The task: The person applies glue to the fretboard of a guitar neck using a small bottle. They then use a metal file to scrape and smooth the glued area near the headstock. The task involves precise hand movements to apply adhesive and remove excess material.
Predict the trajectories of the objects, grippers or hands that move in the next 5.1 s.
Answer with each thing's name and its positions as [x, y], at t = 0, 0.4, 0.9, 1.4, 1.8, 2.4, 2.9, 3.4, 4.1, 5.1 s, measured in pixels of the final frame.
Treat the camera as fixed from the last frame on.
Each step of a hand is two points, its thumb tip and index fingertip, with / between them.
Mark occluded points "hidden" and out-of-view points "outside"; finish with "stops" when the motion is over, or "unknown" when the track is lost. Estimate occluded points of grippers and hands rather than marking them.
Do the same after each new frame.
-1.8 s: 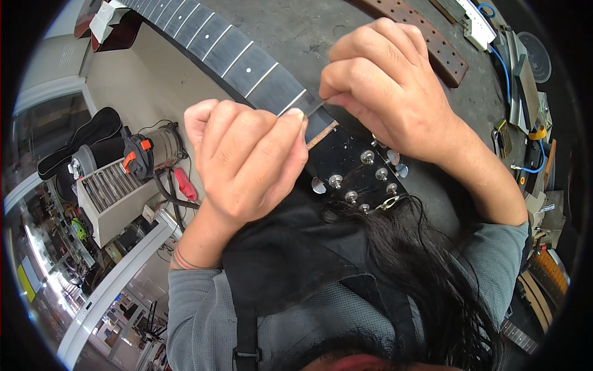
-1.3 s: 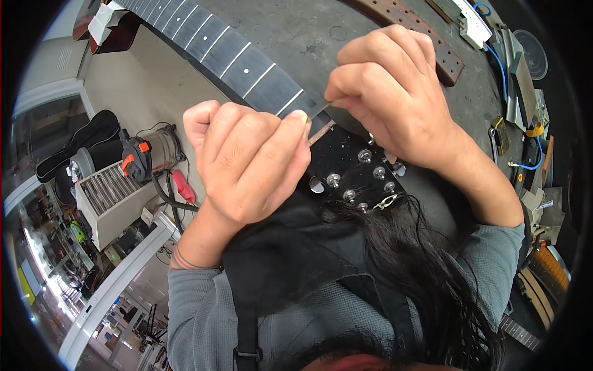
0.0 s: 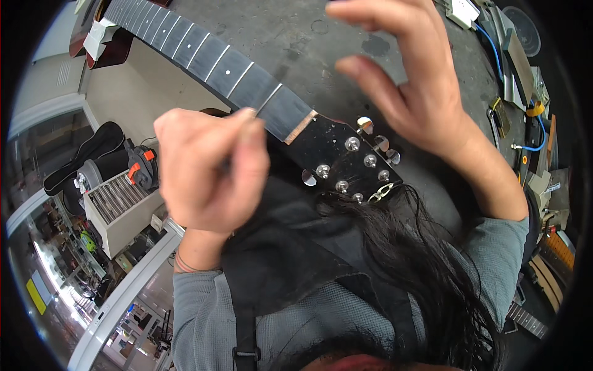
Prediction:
thin flat metal blade: [262, 105] [281, 102] [290, 112] [467, 110] [535, 127] [551, 191] hidden hidden hidden hidden
left hand: [251, 124]/[245, 115] [267, 135]/[261, 129] [272, 134]/[276, 127] [249, 125]/[257, 115] [222, 118]/[187, 85] [214, 113]/[202, 94] [219, 93]/[213, 74] [218, 95]/[208, 78] [196, 142]/[187, 139] [229, 233]/[218, 202]
right hand: [342, 62]/[333, 18] [341, 93]/[329, 45] [326, 114]/[309, 70] [318, 123]/[335, 108] [541, 151]/[541, 148] [545, 196]/[543, 197] [541, 192]/[539, 195] unknown

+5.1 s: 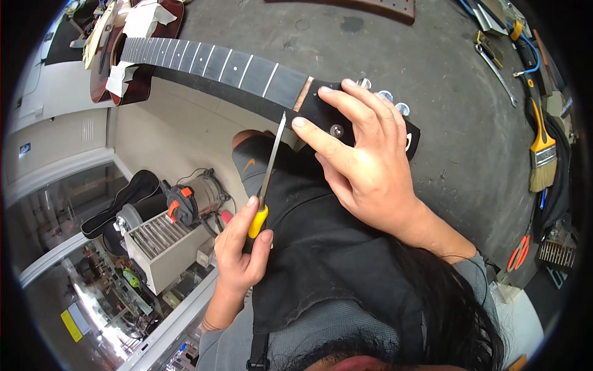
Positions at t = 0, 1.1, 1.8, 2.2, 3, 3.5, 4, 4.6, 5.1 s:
narrow file with yellow and black handle: [267, 181] [262, 184] [260, 189] [261, 188] [260, 185] [260, 183] [263, 173] [267, 166] [267, 172]
left hand: [266, 233]/[251, 199] [265, 238]/[249, 201] [263, 243]/[246, 203] [266, 241]/[246, 202] [259, 232]/[241, 192] [259, 230]/[240, 191] [260, 228]/[245, 189] [264, 225]/[249, 185] [268, 227]/[251, 189]

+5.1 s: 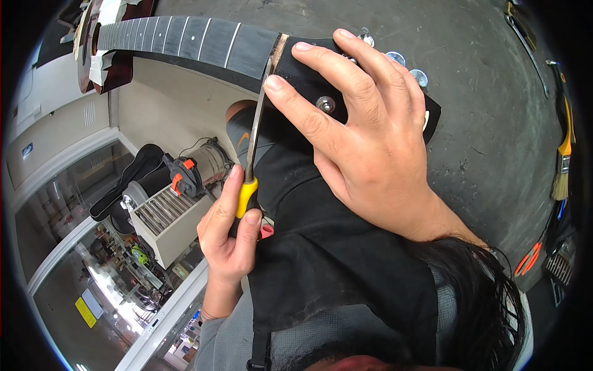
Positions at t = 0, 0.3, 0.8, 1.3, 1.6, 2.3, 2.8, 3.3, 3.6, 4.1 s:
narrow file with yellow and black handle: [252, 150] [252, 149] [253, 151] [256, 144] [255, 147] [258, 132] [251, 157] [246, 153] [246, 152] [249, 144]
left hand: [255, 212]/[235, 171] [251, 211]/[227, 166] [254, 214]/[233, 172] [254, 212]/[235, 168] [254, 211]/[236, 166] [255, 204]/[237, 159] [252, 221]/[233, 178] [245, 218]/[226, 173] [245, 216]/[226, 168] [244, 212]/[228, 166]

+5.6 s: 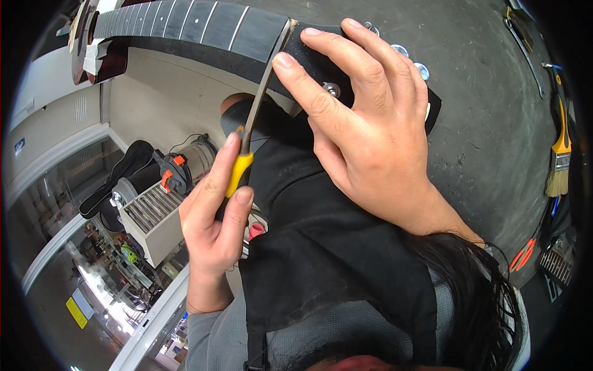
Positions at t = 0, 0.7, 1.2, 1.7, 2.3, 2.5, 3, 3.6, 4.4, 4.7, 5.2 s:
narrow file with yellow and black handle: [250, 123] [248, 139] [248, 141] [247, 149] [247, 154] [248, 153] [249, 146] [251, 133] [190, 140] [236, 161] [268, 157]
left hand: [243, 195]/[230, 145] [240, 204]/[220, 156] [241, 207]/[219, 157] [247, 217]/[221, 164] [248, 220]/[224, 168] [246, 217]/[221, 167] [247, 212]/[230, 165] [248, 202]/[231, 157] [215, 226]/[181, 158] [222, 229]/[222, 168] [256, 221]/[252, 171]

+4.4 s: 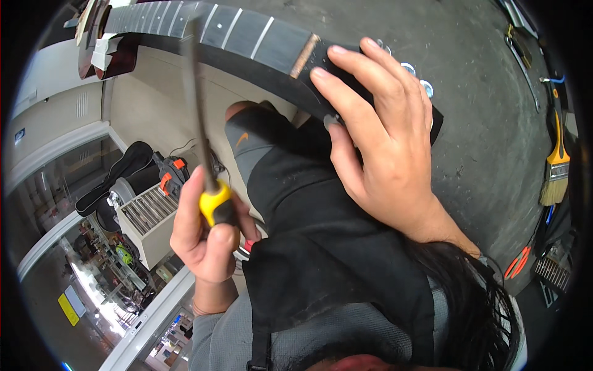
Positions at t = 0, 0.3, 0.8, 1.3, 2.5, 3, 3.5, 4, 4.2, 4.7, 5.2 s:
narrow file with yellow and black handle: [203, 144] [247, 167] [277, 164] [275, 163] [272, 163] [272, 161] [274, 158] [278, 154] [276, 155] [277, 149] [275, 149]
left hand: [225, 230]/[193, 160] [230, 233]/[231, 173] [261, 226]/[260, 177] [256, 224]/[257, 177] [249, 225]/[252, 178] [244, 225]/[251, 178] [248, 222]/[254, 175] [255, 215]/[260, 165] [252, 215]/[259, 165] [250, 214]/[258, 163] [250, 214]/[257, 158]
right hand: [352, 128]/[320, 77] [357, 135]/[334, 84] [355, 137]/[313, 101] [354, 136]/[310, 102] unknown

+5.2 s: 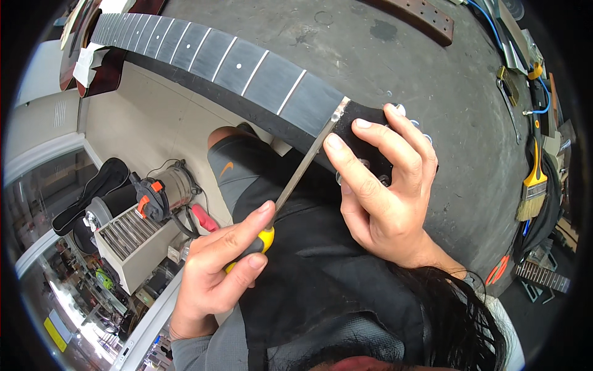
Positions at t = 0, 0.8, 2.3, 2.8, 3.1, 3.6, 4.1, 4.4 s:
narrow file with yellow and black handle: [284, 197] [289, 187] [291, 185] [294, 180] [272, 190] [278, 211] stops
left hand: [259, 259]/[267, 208] [262, 252]/[273, 198] [267, 244]/[278, 196] [269, 241]/[279, 188] [256, 254]/[258, 202] [260, 264]/[265, 219] [257, 267]/[261, 220] [255, 271]/[260, 221]
right hand: [361, 182]/[330, 146] [362, 181]/[331, 147] [360, 180]/[330, 146] [358, 182]/[331, 145] [356, 184]/[333, 148] [357, 183]/[330, 158] [356, 183]/[324, 158] [356, 181]/[325, 156]

